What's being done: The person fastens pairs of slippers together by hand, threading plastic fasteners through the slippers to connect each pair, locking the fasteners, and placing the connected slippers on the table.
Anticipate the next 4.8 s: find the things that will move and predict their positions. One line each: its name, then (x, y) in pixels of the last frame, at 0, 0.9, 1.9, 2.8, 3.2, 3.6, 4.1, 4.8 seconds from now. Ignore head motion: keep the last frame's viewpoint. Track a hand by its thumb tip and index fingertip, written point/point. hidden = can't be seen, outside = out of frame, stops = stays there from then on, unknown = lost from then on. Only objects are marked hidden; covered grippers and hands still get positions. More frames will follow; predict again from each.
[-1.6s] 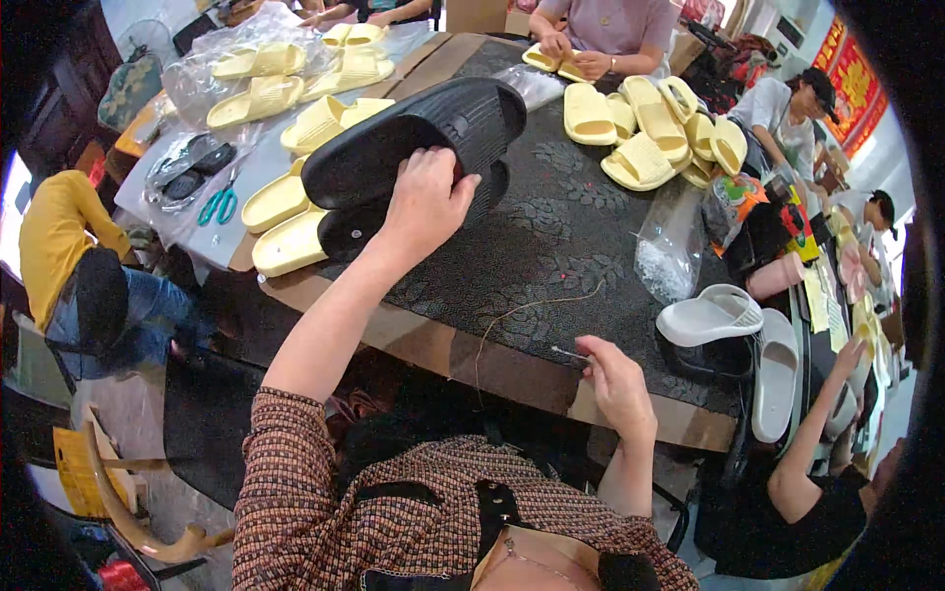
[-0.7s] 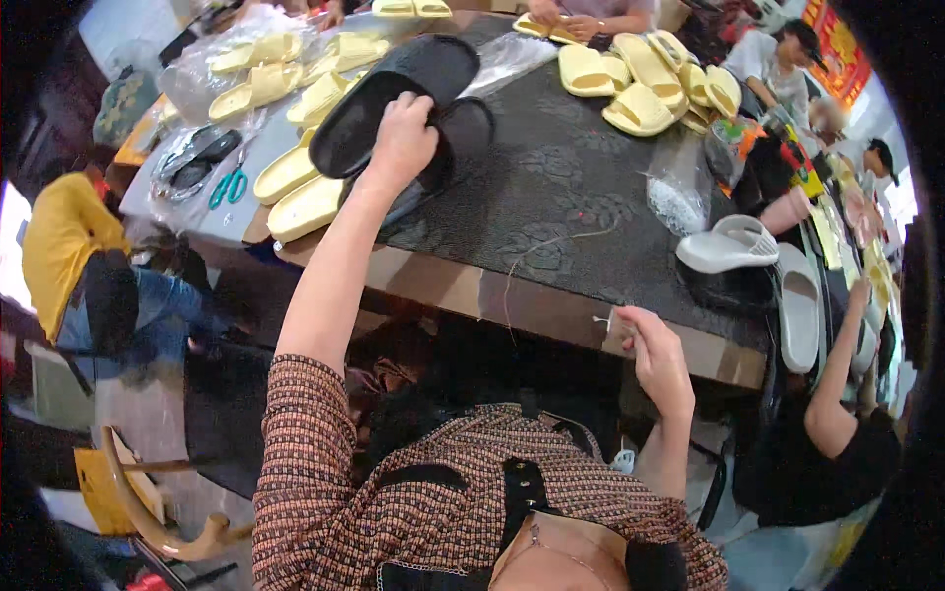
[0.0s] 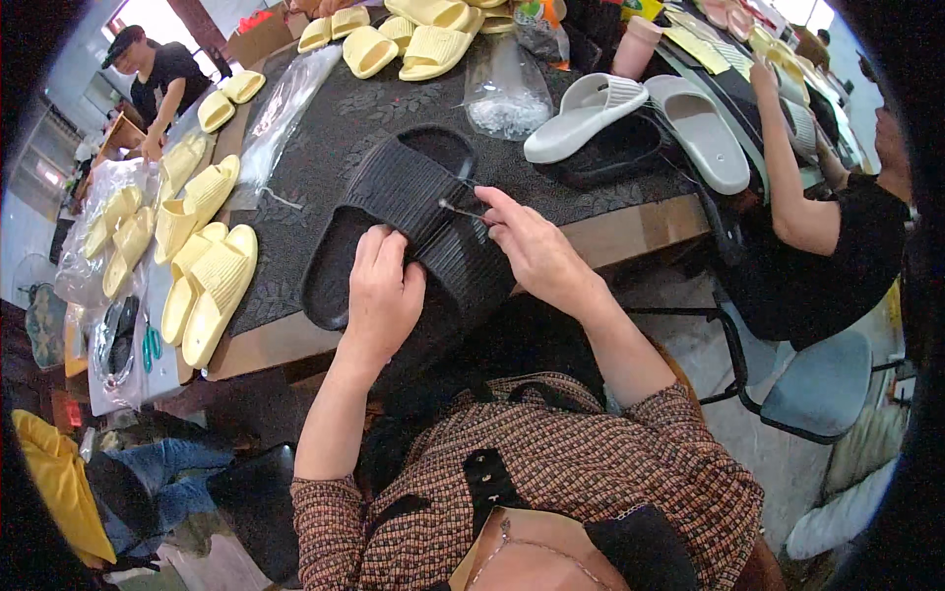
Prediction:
pair of black slippers: (413, 236) (581, 130) (651, 100) stops
joined pair of yellow slippers: (208, 288) (208, 288) (216, 283) (305, 232) (317, 236) (317, 236) (317, 236) (233, 246)
yellow slipper: (210, 188) (210, 188) (210, 188) (210, 188) (207, 184) (211, 192) (231, 221) (158, 176)
yellow slipper: (180, 220) (180, 220) (180, 220) (180, 220) (177, 230) (176, 239) (185, 254) (144, 238)
thin plastic fastener: (462, 211) hidden hidden (358, 139) (361, 212) (365, 224) (362, 219) hidden
left hand: (408, 265)/(405, 242) (351, 290)/(337, 261) (211, 286)/(194, 282) (281, 212)/(277, 216) (220, 200)/(217, 198) (207, 218)/(199, 217) (211, 247)/(203, 247) (120, 286)/(108, 276)
right hand: (503, 230)/(486, 197) (662, 104)/(655, 85) (741, 76)/(731, 64) (398, 164)/(374, 167) (397, 200)/(377, 203) (411, 223)/(387, 221) (403, 218)/(385, 219) (272, 252)/(252, 243)

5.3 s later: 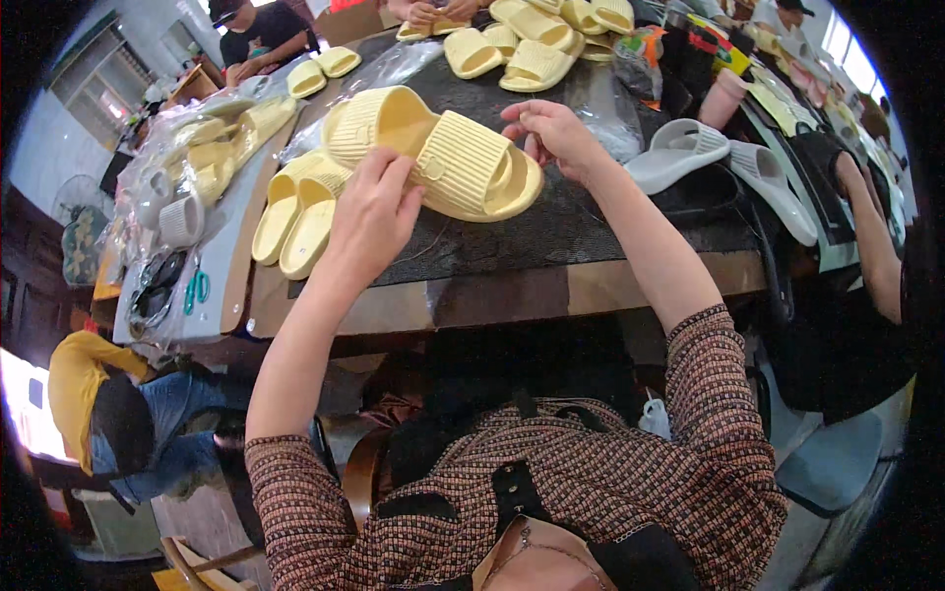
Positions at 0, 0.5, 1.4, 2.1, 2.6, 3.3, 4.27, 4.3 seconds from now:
yellow slipper: (388, 133) (460, 151) (343, 79) (462, 176) (479, 193) stops
yellow slipper: (470, 167) (506, 204) (487, 133) (583, 235) (550, 199) (565, 199) stops
thin plastic fastener: hidden (511, 117) hidden hidden hidden (593, 198) hidden hidden
thin yellowish string: (428, 247) (428, 247) (428, 247) (428, 247) (428, 247) (387, 258) hidden hidden
left hand: (413, 186)/(407, 165) (455, 150)/(424, 127) (304, 74)/(265, 57) (434, 142)/(434, 90) (378, 260)/(370, 243) (339, 273)/(335, 267) (326, 451)/(331, 447) (326, 449)/(329, 443)
right hand: (522, 121)/(506, 119) (529, 145)/(519, 146) (550, 125)/(538, 127) (608, 155)/(598, 150) (588, 153)/(579, 145) (601, 222)/(591, 217) (644, 164)/(631, 147) (654, 156)/(639, 136)

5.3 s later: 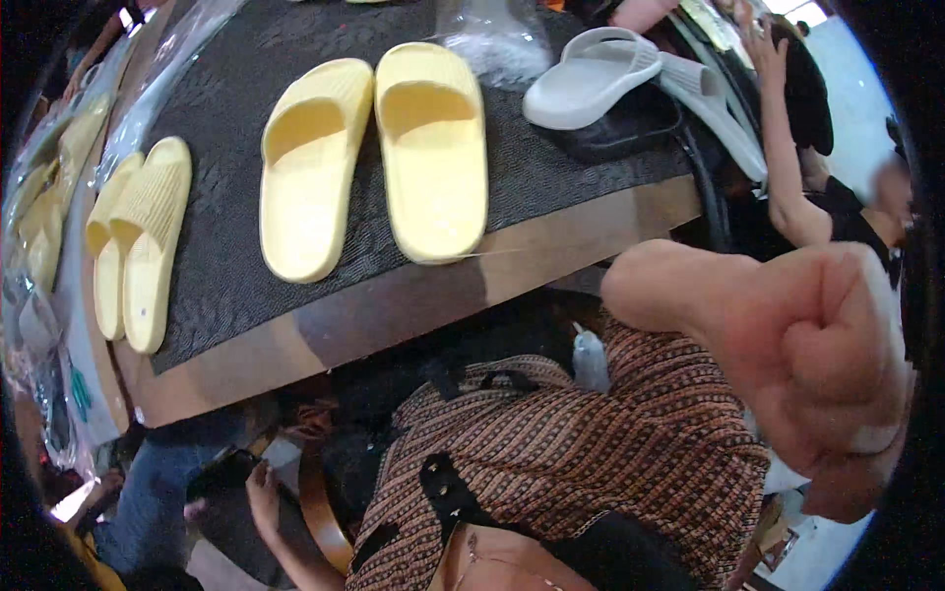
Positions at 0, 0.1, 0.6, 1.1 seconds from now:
left hand: (268, 469)/(264, 461) (259, 459)/(255, 451) (253, 452)/(248, 435) (273, 450)/(265, 428)
right hand: (835, 469)/(826, 440) (790, 503)/(792, 472) (804, 487)/(804, 468) (828, 455)/(818, 442)

